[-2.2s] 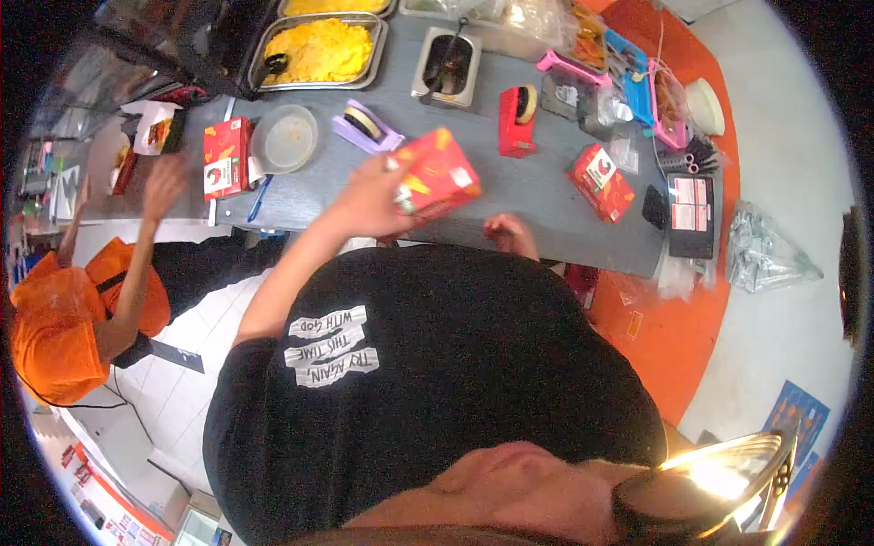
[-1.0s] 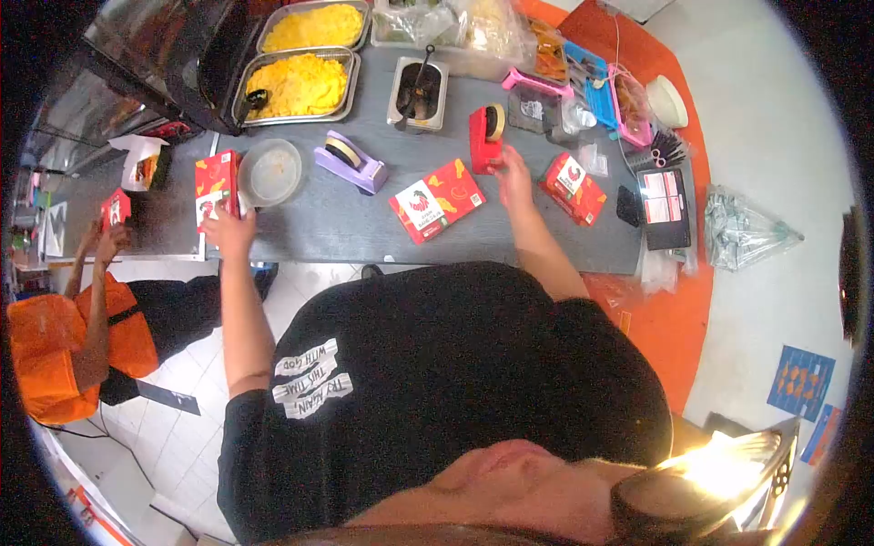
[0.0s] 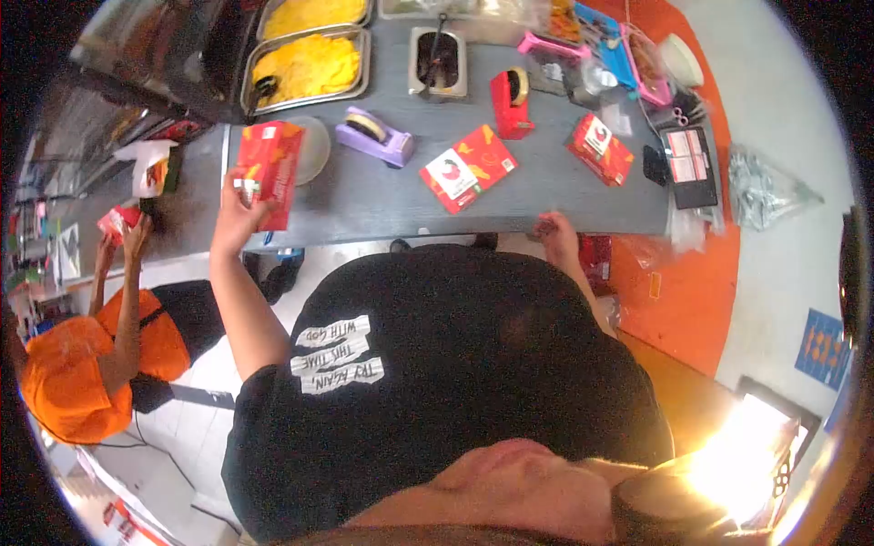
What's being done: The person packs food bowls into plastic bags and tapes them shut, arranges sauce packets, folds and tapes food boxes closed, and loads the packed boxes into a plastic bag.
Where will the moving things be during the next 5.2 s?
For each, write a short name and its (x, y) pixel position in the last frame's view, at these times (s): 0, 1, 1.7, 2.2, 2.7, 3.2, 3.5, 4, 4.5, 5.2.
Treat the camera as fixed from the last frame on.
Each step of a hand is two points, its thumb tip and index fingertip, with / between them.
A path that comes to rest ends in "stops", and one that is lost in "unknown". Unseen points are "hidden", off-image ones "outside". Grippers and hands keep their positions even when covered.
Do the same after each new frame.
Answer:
red food box: (266, 175) (491, 151) (478, 152) stops
red food box: (120, 222) (120, 222) (120, 222) (120, 222) (120, 222) (120, 222) (120, 222) (120, 222) (120, 222) (240, 200)
white paper receipt: (269, 184) (269, 184) (266, 184) (253, 178) (595, 137) (613, 145) (599, 150) stops
left hand: (275, 199)/(250, 169) (485, 185)/(487, 147) (258, 185)/(246, 174) (247, 184)/(251, 158) (586, 145)/(606, 128) (602, 153)/(613, 132) (603, 149)/(604, 131) (572, 123)/(579, 112) (267, 205)/(259, 197) (250, 196)/(215, 181)
right hand: (554, 215)/(548, 216) (503, 183)/(516, 191) (529, 144)/(524, 135) (558, 156)/(551, 156) (617, 205)/(612, 202) (640, 185)/(634, 188) (583, 143)/(587, 142) (543, 116)/(536, 118) (529, 146)/(526, 143) (533, 151)/(528, 149)

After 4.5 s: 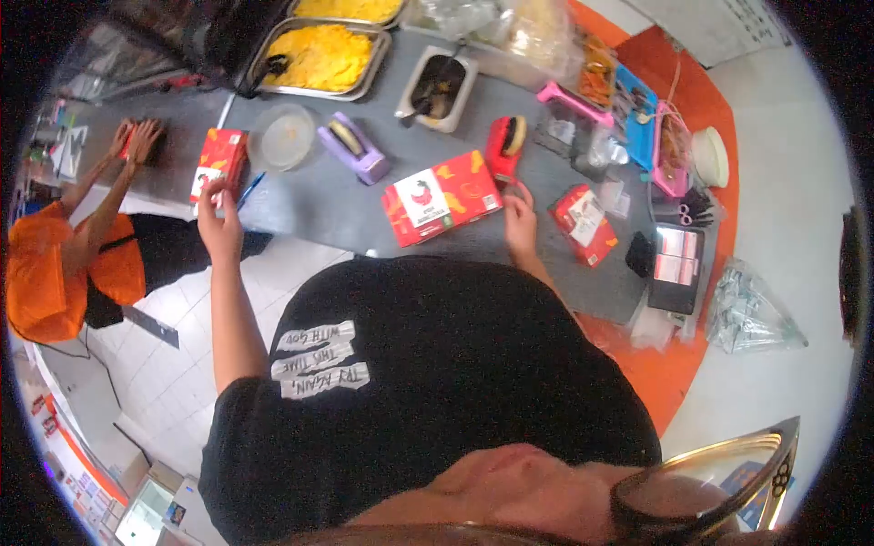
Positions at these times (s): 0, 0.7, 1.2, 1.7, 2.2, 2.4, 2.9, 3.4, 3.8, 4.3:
red food box: (220, 167) (222, 167) (307, 199) (457, 188) (456, 187) (455, 186) (448, 188) stops
left hand: (226, 191)/(222, 181) (230, 167)/(205, 142) (307, 217)/(301, 152) (453, 217)/(472, 167) (448, 222)/(469, 188) (447, 227)/(466, 199) (357, 189)/(363, 157) (272, 225)/(268, 205) (273, 208)/(267, 190) (314, 221)/(312, 184)
right hand: (507, 201)/(505, 197) (511, 206)/(507, 202) (494, 196)/(493, 192) (538, 218)/(528, 213) (468, 217)/(470, 219) (489, 214)/(498, 222) (489, 181)/(526, 162) (532, 169)/(521, 173) (527, 199)/(526, 202) (399, 261)/(394, 271)

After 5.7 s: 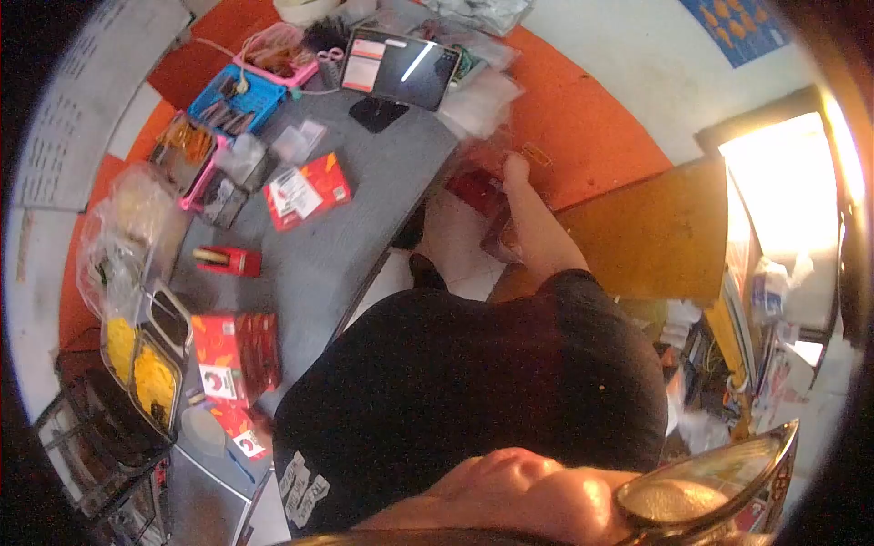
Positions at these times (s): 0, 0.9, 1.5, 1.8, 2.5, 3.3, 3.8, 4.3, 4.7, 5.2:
clear plastic bag: hidden (480, 125) (484, 112) (513, 126) (479, 183) (456, 222) (444, 224) (504, 211) (434, 225) (345, 267)
left hand: (243, 384)/(218, 389) (300, 320)/(291, 320) (363, 250)/(360, 241) (368, 265)/(368, 254) (363, 291)/(359, 282) (441, 175)/(439, 148) (410, 184)/(399, 153) (439, 178)/(439, 167) (372, 218)/(372, 216) (318, 276)/(330, 268)
right hand: (505, 149)/(499, 149) (508, 105)/(506, 106) (505, 72)/(502, 74) (543, 57)/(536, 63) (493, 136)/(497, 132) (460, 254)/(457, 259) (438, 240)/(440, 240) (531, 212)/(525, 208) (511, 211)/(499, 207) (344, 279)/(328, 250)

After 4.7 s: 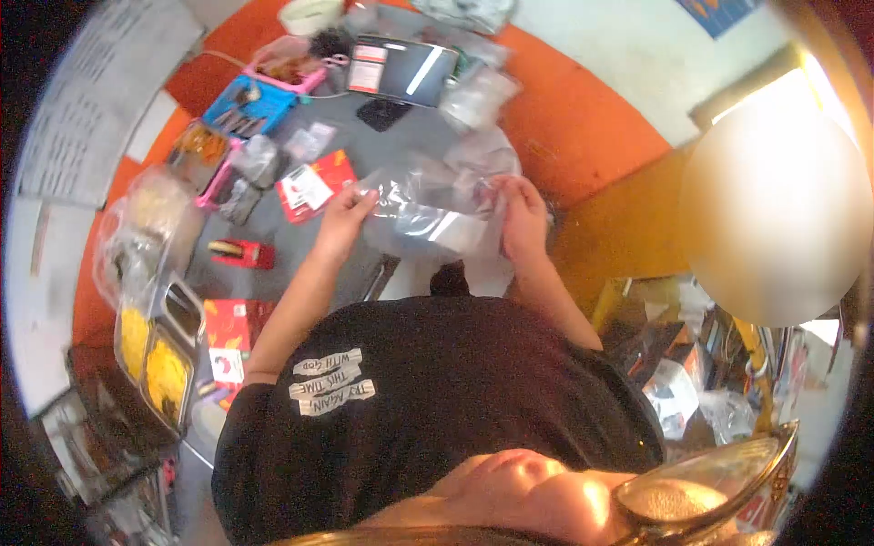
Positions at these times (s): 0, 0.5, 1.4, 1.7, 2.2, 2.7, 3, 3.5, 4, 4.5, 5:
clear plastic bag: (437, 207) (351, 240) (324, 281) (319, 293) (381, 228) (479, 145) (463, 265) (417, 235) (339, 274) (330, 302) (350, 262)
left hand: (377, 198)/(377, 198) (323, 238)/(335, 235) (290, 279)/(299, 277) (301, 302)/(314, 305) (235, 271)/(233, 280) (318, 29)/outside (391, 284)/(401, 270) (314, 215)/(329, 210) (224, 325)/(233, 303) (220, 360)/(229, 339) (307, 324)/(298, 319)
right hand: (507, 183)/(495, 181) (347, 238)/(333, 214) (325, 263)/(330, 261) (324, 313)/(328, 307) (535, 231)/(543, 228) (642, 175)/(640, 185) (547, 256)/(529, 252) (502, 270)/(513, 261) (451, 252)/(451, 223) (443, 270)/(440, 264) (314, 176)/(305, 148)

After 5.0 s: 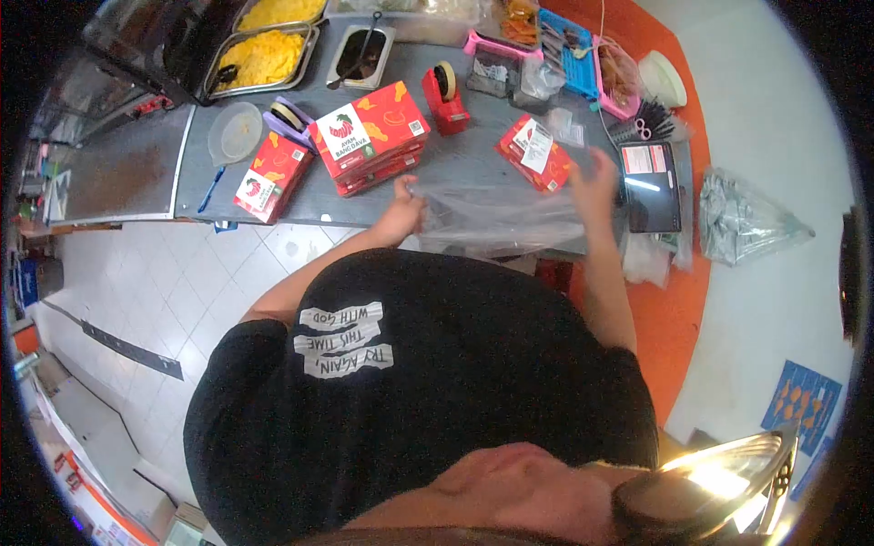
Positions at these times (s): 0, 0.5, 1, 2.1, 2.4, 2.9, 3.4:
red food box: (378, 179) (378, 179) (378, 179) (378, 179) (378, 179) (364, 156) (492, 179)
red food box: (377, 165) (377, 165) (377, 165) (370, 130) (450, 207) (434, 216) (434, 216)
red food box: (369, 128) (369, 131) (483, 210) (474, 195) (474, 195) (474, 195) hidden
clear plastic bag: (494, 218) (474, 220) (471, 206) (456, 215) (463, 201) stops
left hand: (422, 202)/(418, 189) (418, 220)/(419, 183) (417, 196)/(412, 147) (410, 224)/(403, 174) (422, 217)/(414, 164) (417, 225)/(425, 182) (424, 213)/(422, 164)
right hand: (573, 166)/(593, 150) (405, 152)/(346, 114) (476, 242)/(482, 197) (394, 158)/(369, 90) (436, 205)/(485, 167) (381, 172)/(335, 155) (470, 194)/(510, 156)

